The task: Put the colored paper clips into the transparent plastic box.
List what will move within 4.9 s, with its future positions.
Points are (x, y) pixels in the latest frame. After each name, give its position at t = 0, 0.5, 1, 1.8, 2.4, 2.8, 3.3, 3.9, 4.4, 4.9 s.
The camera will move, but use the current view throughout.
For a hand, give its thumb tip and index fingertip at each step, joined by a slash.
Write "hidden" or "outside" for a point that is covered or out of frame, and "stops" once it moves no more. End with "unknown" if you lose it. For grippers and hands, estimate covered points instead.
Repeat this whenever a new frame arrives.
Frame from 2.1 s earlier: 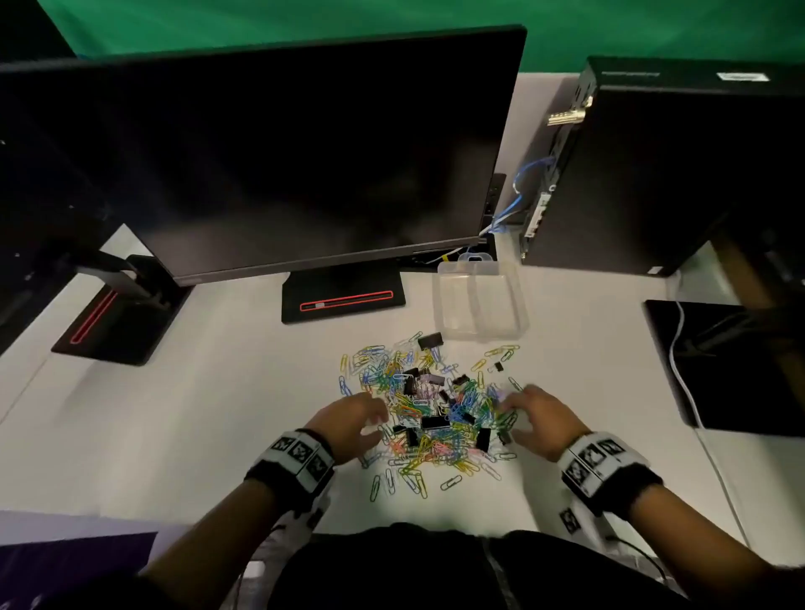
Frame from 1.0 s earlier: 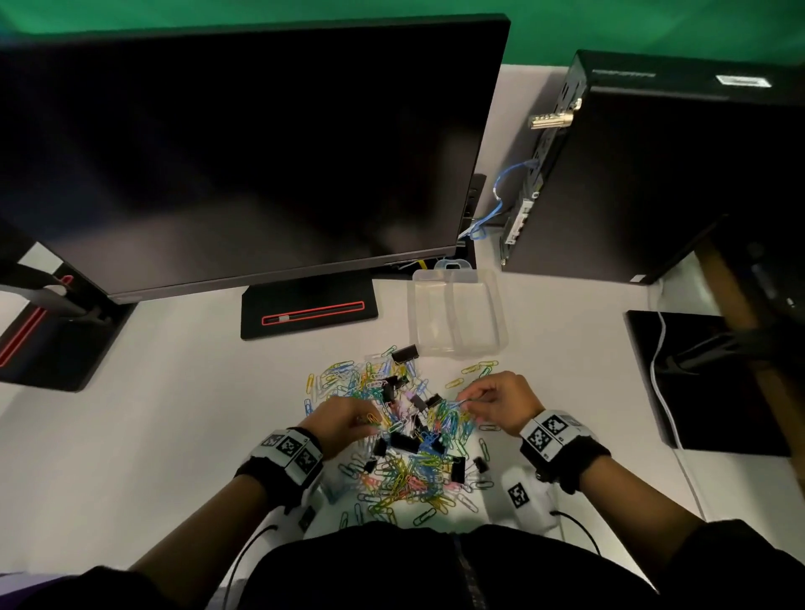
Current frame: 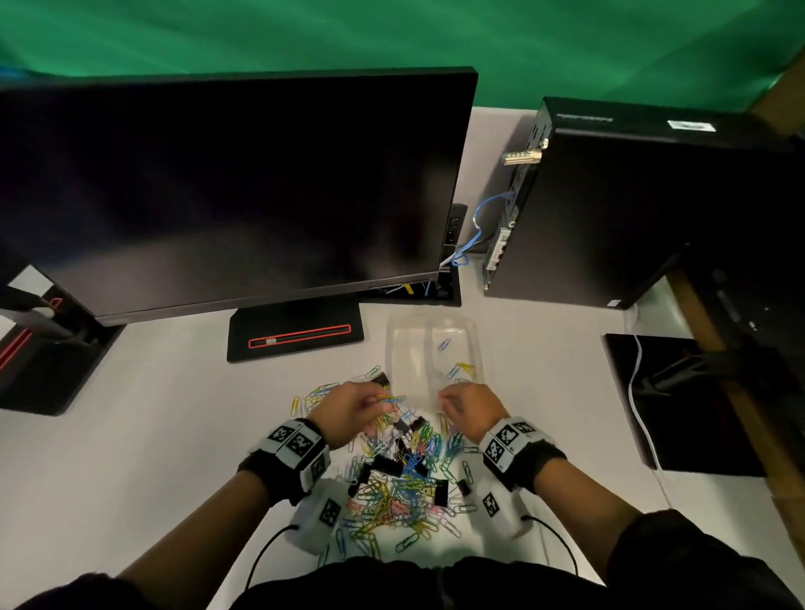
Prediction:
left hand: (390, 404)/(386, 414) (441, 379)/(445, 371) (419, 398)/(433, 391) (399, 511)/(385, 458) (365, 463)/(370, 457) (403, 398)/(409, 390) (445, 359)/(450, 357) (335, 389)/(343, 373) (330, 450)/(304, 404) (333, 435)/(327, 394)
right hand: (445, 400)/(439, 398) (501, 413)/(492, 392) (473, 445)/(470, 416) (433, 500)/(438, 462) (442, 487)/(446, 464) (458, 464)/(454, 460) (471, 360)/(462, 354) (483, 382)/(466, 371) (470, 470)/(458, 435) (440, 462)/(445, 452)

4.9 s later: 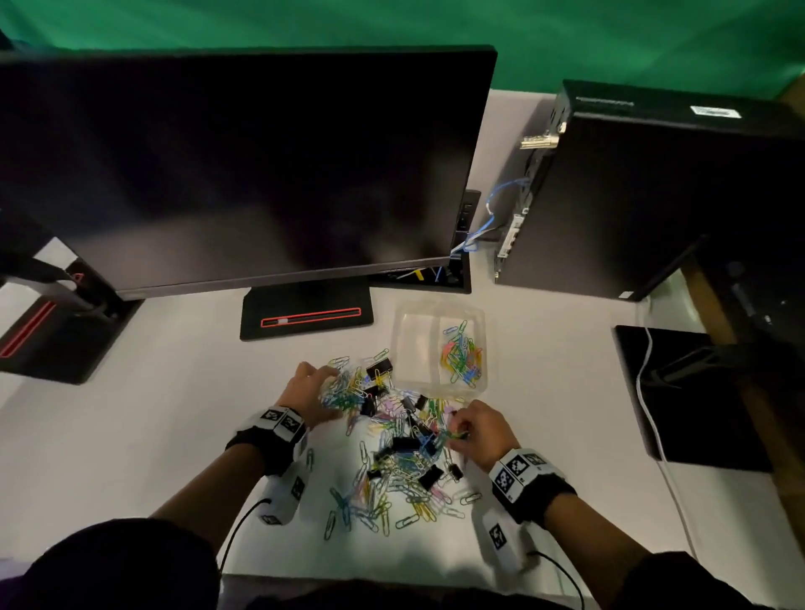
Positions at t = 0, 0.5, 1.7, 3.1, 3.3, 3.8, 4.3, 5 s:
left hand: (342, 414)/(336, 374) (327, 382)/(327, 378) (423, 340)/(439, 340) (352, 404)/(356, 398) (346, 403)/(343, 400) (340, 394)/(339, 393) (371, 374)/(370, 367) (450, 338)/(451, 346)
right hand: (445, 443)/(450, 434) (456, 415)/(458, 409) (447, 378)/(462, 386) (426, 449)/(435, 423) (431, 447)/(439, 421) (458, 458)/(446, 427) (447, 443)/(448, 424) (452, 431)/(449, 422)

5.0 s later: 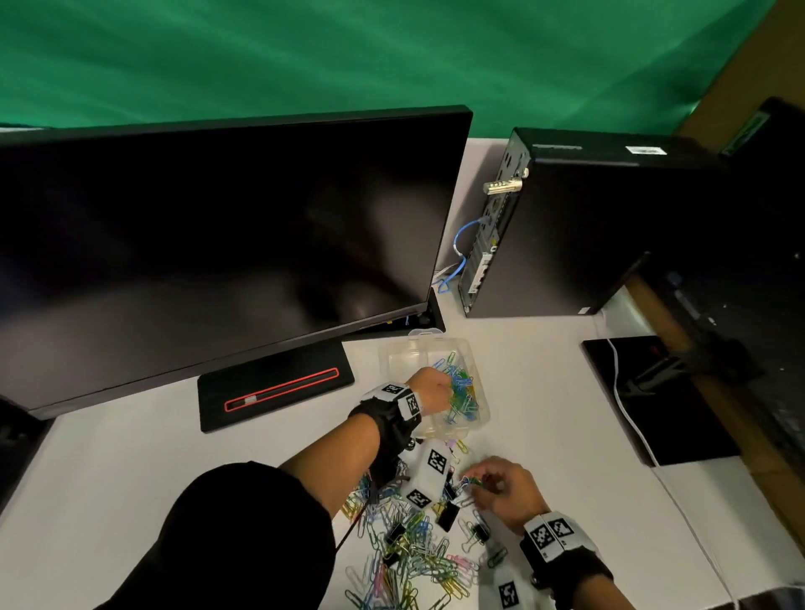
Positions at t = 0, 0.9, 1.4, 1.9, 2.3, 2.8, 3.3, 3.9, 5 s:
small pink binder clip: hidden hidden hidden hidden (455, 386) (482, 429) (486, 418) (507, 422) hidden
left hand: (441, 385)/(448, 396) (340, 500)/(338, 444) (349, 490)/(342, 438) (353, 482)/(343, 438) (364, 513)/(354, 421) (367, 516)/(352, 430) (371, 492)/(357, 460) (359, 464)/(349, 461) (445, 414)/(458, 427)
right hand: (463, 486)/(460, 479) (468, 398)/(471, 385) (466, 383)/(465, 377) (441, 393)/(434, 387) (449, 391)/(453, 386) (472, 434)/(481, 441) (471, 426)/(477, 426) (492, 430)/(494, 429) (470, 489)/(468, 474)

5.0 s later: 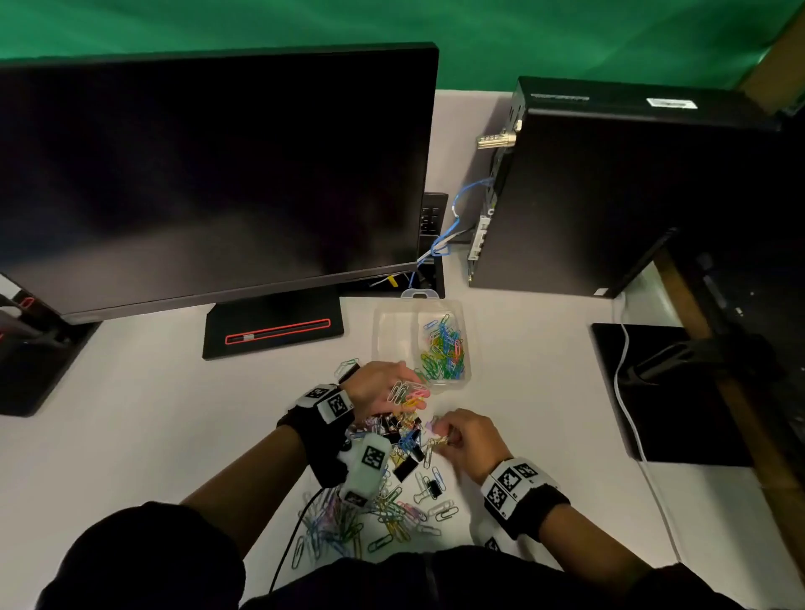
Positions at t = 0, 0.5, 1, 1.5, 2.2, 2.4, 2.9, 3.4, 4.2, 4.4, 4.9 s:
left hand: (413, 370)/(423, 383) (430, 347)/(442, 342) (375, 443)/(377, 436) (354, 481)/(366, 462) (346, 461)/(354, 453) (336, 451)/(348, 443) (344, 468)/(323, 466) (367, 540)/(343, 473) (366, 456)/(371, 442) (402, 404)/(403, 390) (423, 347)/(430, 338)
right hand: (434, 447)/(436, 433) (443, 449)/(442, 441) (445, 442)/(441, 440) (445, 414)/(445, 414) (405, 442)/(397, 428) (391, 495)/(379, 467) (378, 519)/(356, 480) (385, 479)/(375, 478) (425, 405)/(424, 397) (440, 355)/(441, 346) (466, 346)/(450, 323)

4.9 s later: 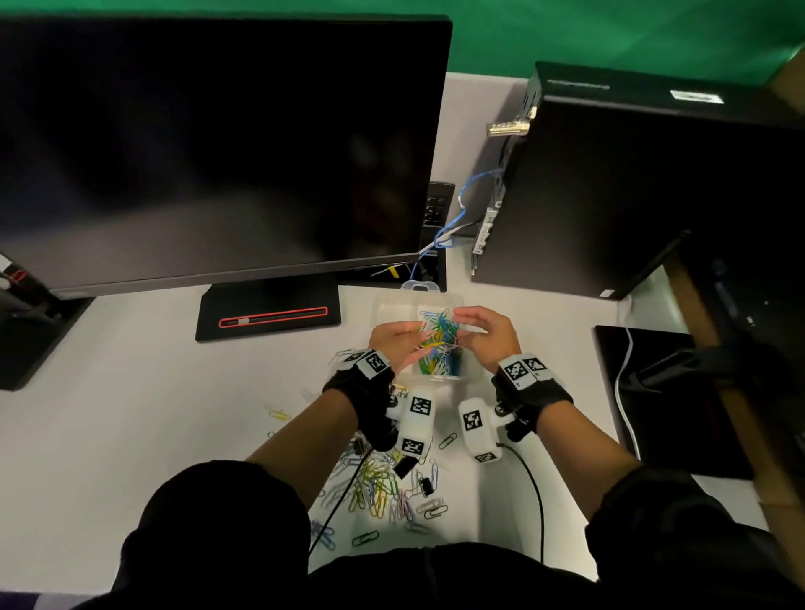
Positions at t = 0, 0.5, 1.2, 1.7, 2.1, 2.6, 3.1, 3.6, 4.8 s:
small black binder clip: hidden hidden (334, 442) (332, 442) (332, 445) (245, 430) (241, 431) stops
small black binder clip: hidden hidden hidden (359, 446) (366, 446) (447, 415) (457, 420) (467, 424) (467, 424)
left hand: (420, 341)/(428, 331) (403, 351)/(411, 352) (325, 462)/(326, 439) (334, 452)/(334, 432) (335, 449)/(331, 440) (250, 434)/(241, 432) (285, 428)/(282, 389) (308, 447)/(319, 414) (296, 520)/(292, 431)
right hand: (465, 342)/(450, 318) (457, 368)/(448, 370) (406, 419)/(395, 418) (350, 455)/(352, 436) (355, 457)/(358, 441) (445, 424)/(447, 417) (423, 417)/(424, 420) (342, 436)/(326, 428) (379, 516)/(341, 457)

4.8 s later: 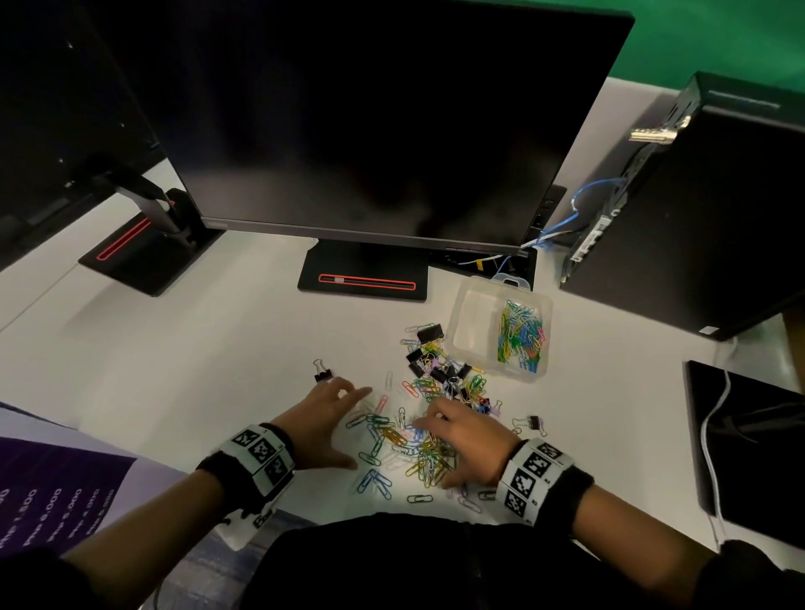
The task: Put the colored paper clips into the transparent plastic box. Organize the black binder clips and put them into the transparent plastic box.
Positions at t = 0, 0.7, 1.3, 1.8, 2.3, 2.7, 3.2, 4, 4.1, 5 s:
large black binder clip: (453, 408) (453, 408) (453, 408) (453, 408) (453, 408) (453, 408) (463, 410) (437, 384) (417, 380) (358, 366)
large black binder clip: (469, 446) (469, 446) (469, 446) (469, 446) (469, 446) (469, 446) (472, 444) (560, 471) stops
left hand: (364, 462)/(372, 384) (400, 436)/(404, 406) (427, 404)/(427, 400) (519, 334)/(517, 334) (514, 326)/(522, 332) (484, 344)/(499, 344) (455, 421)/(480, 405) (441, 394)/(451, 381) (423, 387)/(433, 372) (400, 398)/(425, 376)
right hand: (439, 481)/(411, 419) (408, 439)/(408, 418) (487, 389)/(483, 380) (534, 337)/(525, 328) (581, 356)/(558, 347) (512, 409)/(505, 402) (459, 458)/(477, 437) (548, 481)/(554, 465) (534, 466)/(546, 450) (566, 430)/(568, 434)

